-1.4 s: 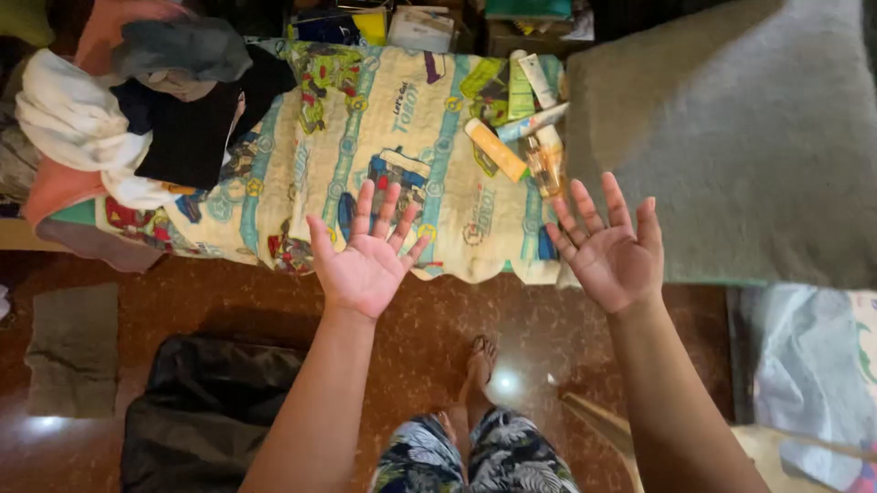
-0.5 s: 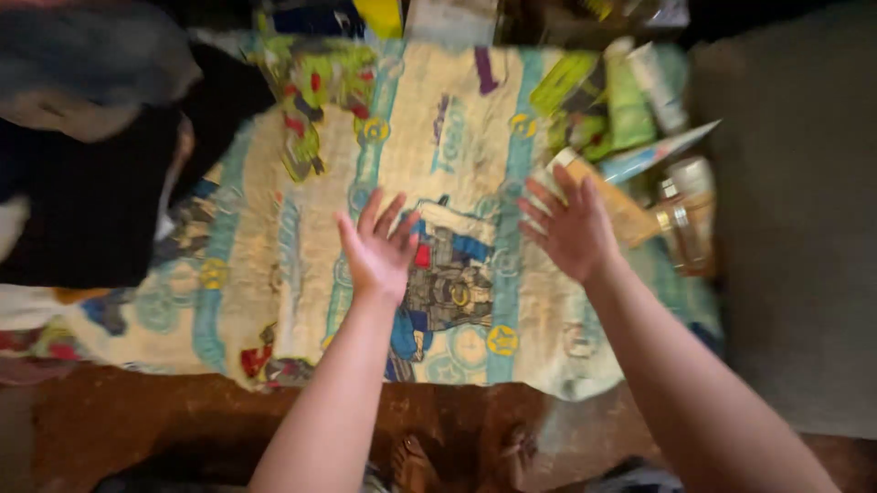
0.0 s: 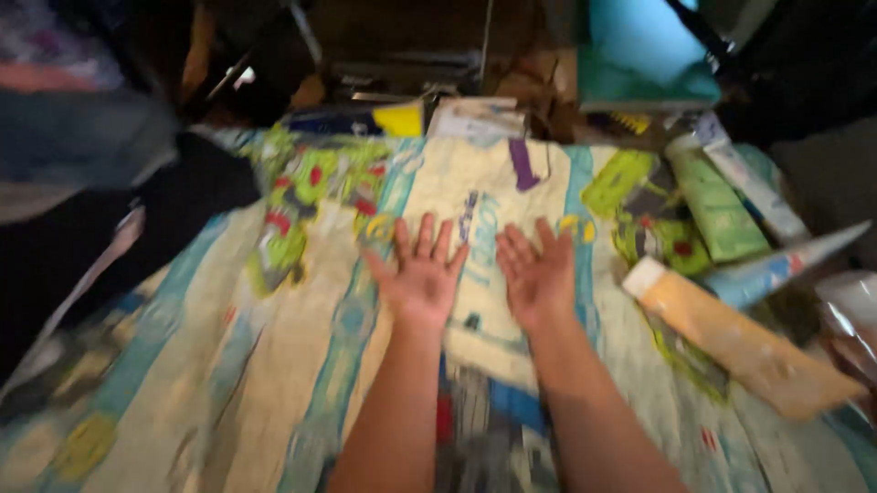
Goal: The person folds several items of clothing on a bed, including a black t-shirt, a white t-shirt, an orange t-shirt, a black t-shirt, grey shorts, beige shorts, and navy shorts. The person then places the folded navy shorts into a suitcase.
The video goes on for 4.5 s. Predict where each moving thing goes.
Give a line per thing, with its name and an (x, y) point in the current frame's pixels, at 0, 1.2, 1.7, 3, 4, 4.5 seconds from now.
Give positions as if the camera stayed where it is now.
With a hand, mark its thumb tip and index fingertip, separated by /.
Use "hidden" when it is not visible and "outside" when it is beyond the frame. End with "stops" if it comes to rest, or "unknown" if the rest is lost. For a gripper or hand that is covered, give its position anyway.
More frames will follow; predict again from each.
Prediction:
slim peach tube with white cap: (740, 342) (740, 342) (740, 342) (720, 216) (687, 240) (687, 240)
clear spray bottle of orange perfume: (852, 349) hidden hidden hidden outside outside
left hand: (364, 253)/(403, 216) (397, 245)/(414, 265) (522, 291)/(522, 230) (532, 280)/(518, 235) (530, 277)/(518, 232) (532, 284)/(523, 237)
right hand: (570, 234)/(539, 221) (553, 237)/(562, 244) (527, 262)/(523, 235) (714, 152)/(731, 146) (834, 366)/outside outside

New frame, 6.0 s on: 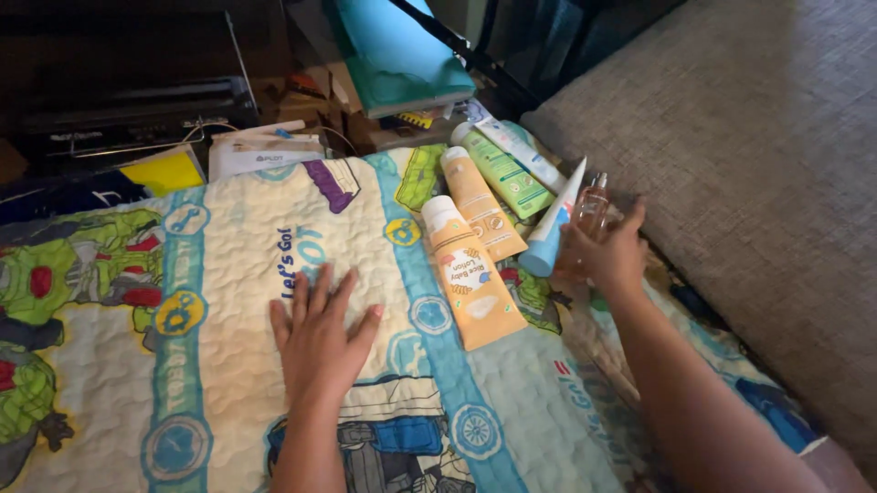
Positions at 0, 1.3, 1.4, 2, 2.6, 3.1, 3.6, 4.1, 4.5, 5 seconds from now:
large peach Rice Baby Lotion tube: (470, 277) (470, 277) (470, 277) (470, 277) (470, 277) (470, 277) (545, 169) (582, 231) (523, 213) (523, 213)
clear spray bottle of orange perfume: (591, 216) (395, 279) (400, 277) (378, 284) (501, 241) (564, 191) hidden hidden hidden hidden
clear perfume cap: hidden (508, 144) (462, 164) (375, 225) (529, 181) (564, 167) hidden hidden hidden hidden
left hand: (378, 310)/(349, 273) (419, 335)/(402, 308) (421, 335)/(404, 314) (412, 335)/(399, 310) (402, 330)/(389, 291) (402, 320)/(392, 286) (398, 324)/(387, 290) (377, 323)/(373, 290) (183, 344)/(241, 286) (126, 374)/(193, 295)
right hand: (572, 227)/(652, 192) (516, 145)/(532, 145) (478, 147)/(454, 143) (387, 222)/(385, 203) (502, 210)/(532, 150) (501, 237)/(537, 180) (550, 233)/(569, 174) (510, 222)/(550, 172) (315, 286)/(285, 269) (300, 266)/(262, 270)

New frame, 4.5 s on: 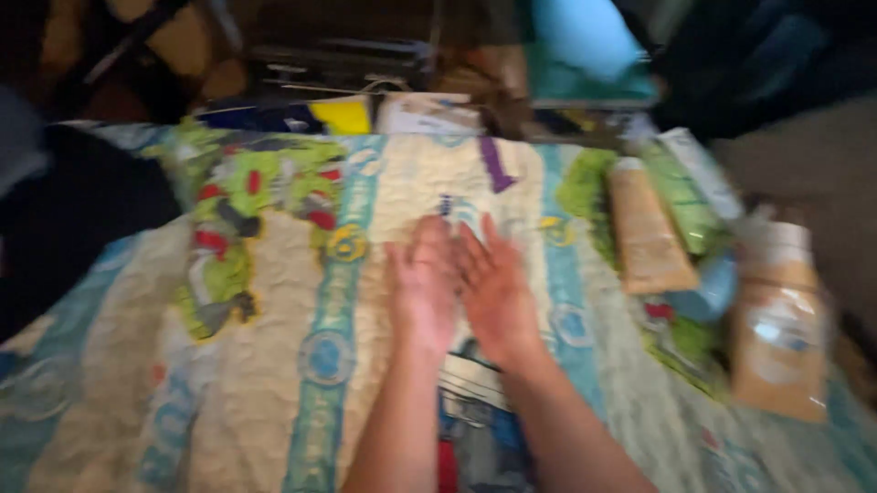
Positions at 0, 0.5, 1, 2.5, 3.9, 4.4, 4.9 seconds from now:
black Guess t-shirt: hidden outside outside outside (508, 374) (512, 387) (429, 396)
left hand: (385, 246)/(436, 217) (349, 251)/(410, 209) (433, 247)/(420, 227) outside (237, 357)/(315, 310) (388, 346)/(376, 324) (333, 293)/(281, 269)
right hand: (517, 245)/(484, 218) (516, 222)/(474, 211) (502, 227)/(493, 198) (421, 284)/(427, 225) (623, 344)/(628, 346) (603, 363)/(601, 367) (567, 423)/(586, 366)

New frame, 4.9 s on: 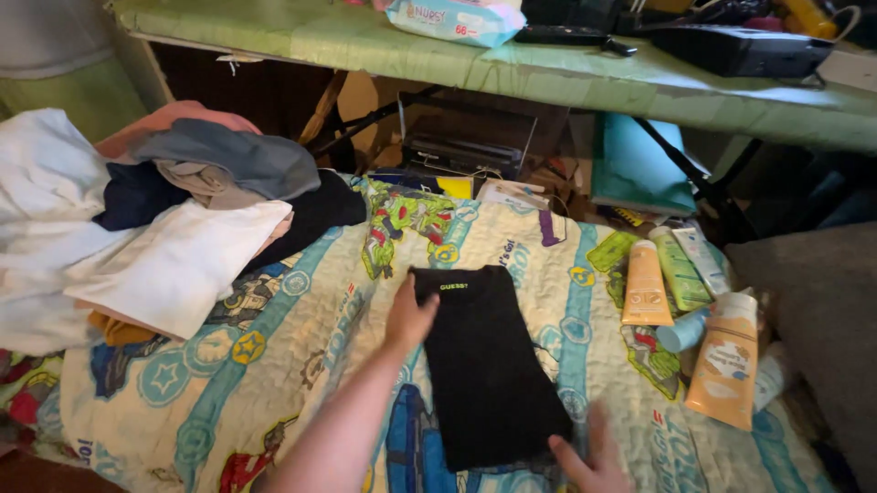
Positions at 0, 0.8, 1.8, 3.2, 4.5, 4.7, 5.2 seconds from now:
black Guess t-shirt: (486, 367) (471, 360) (527, 303) (568, 262) (586, 268) stops
white t-shirt: (185, 263) (185, 263) (185, 263) (185, 263) (205, 235) stops
left hand: (437, 296)/(409, 273) (447, 341)/(425, 299) (422, 360)/(413, 321) (418, 359)/(413, 316) (221, 293)/(165, 299) (206, 302)/(141, 312) (147, 279)/(176, 286)
right hand: (572, 429)/(596, 403) (467, 316)/(478, 278) (563, 300)/(538, 284) (533, 287)/(551, 254) (466, 303)/(471, 273) stops

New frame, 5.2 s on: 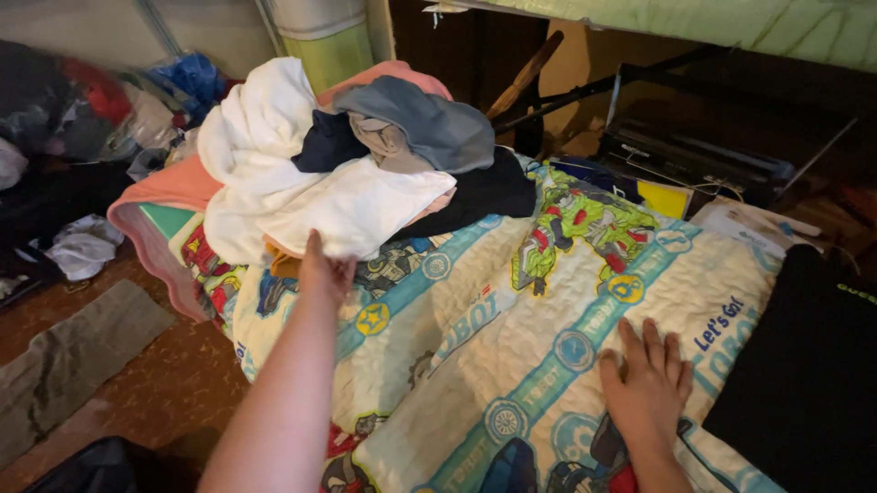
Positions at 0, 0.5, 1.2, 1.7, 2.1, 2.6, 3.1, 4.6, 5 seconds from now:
white t-shirt: (359, 208) (431, 242) (519, 372) outside outside outside outside (863, 419) outside
left hand: (312, 231)/(333, 243) (481, 242)/(479, 239) (639, 460)/(612, 421) (597, 421)/(602, 381) (592, 425)/(598, 380) (587, 424)/(596, 377) (535, 416)/(511, 361) (578, 419)/(594, 379) (587, 393)/(564, 335)
right hand: (608, 356)/(626, 322) (614, 349)/(630, 320) (616, 393)/(616, 389) outside/(774, 482) outside/(634, 440) outside (831, 404)/(828, 335) (731, 427)/(766, 386) (658, 322)/(686, 291)

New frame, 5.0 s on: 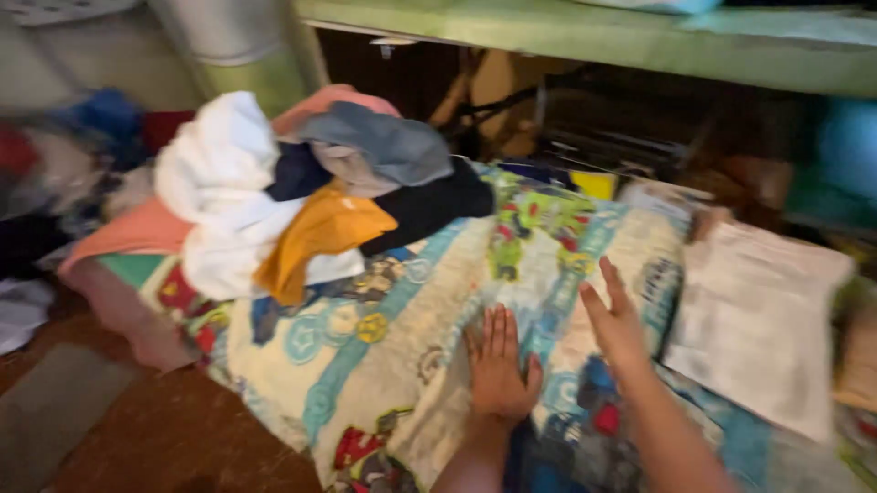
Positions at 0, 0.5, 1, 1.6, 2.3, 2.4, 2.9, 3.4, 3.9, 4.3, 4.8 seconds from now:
orange t-shirt: (322, 236) (322, 236) (410, 214) (513, 324) (702, 343) (742, 347) (781, 265) (757, 305) (752, 306) (751, 303) (770, 331)
left hand: (536, 360)/(510, 313) (439, 325)/(417, 303) (378, 264)/(358, 241) (604, 359)/(590, 329) (573, 356)/(570, 323) (573, 378)/(577, 342) (572, 374)/(582, 338) stops
right hand: (584, 288)/(604, 261) (590, 321)/(593, 298) (584, 312)/(585, 291) (643, 340)/(583, 335) (745, 308)/(724, 301) (795, 303)/(775, 286) (831, 295)/(812, 278) (759, 374)/(752, 364) (759, 287)/(804, 253) (679, 303)/(703, 277) (620, 307)/(640, 273)

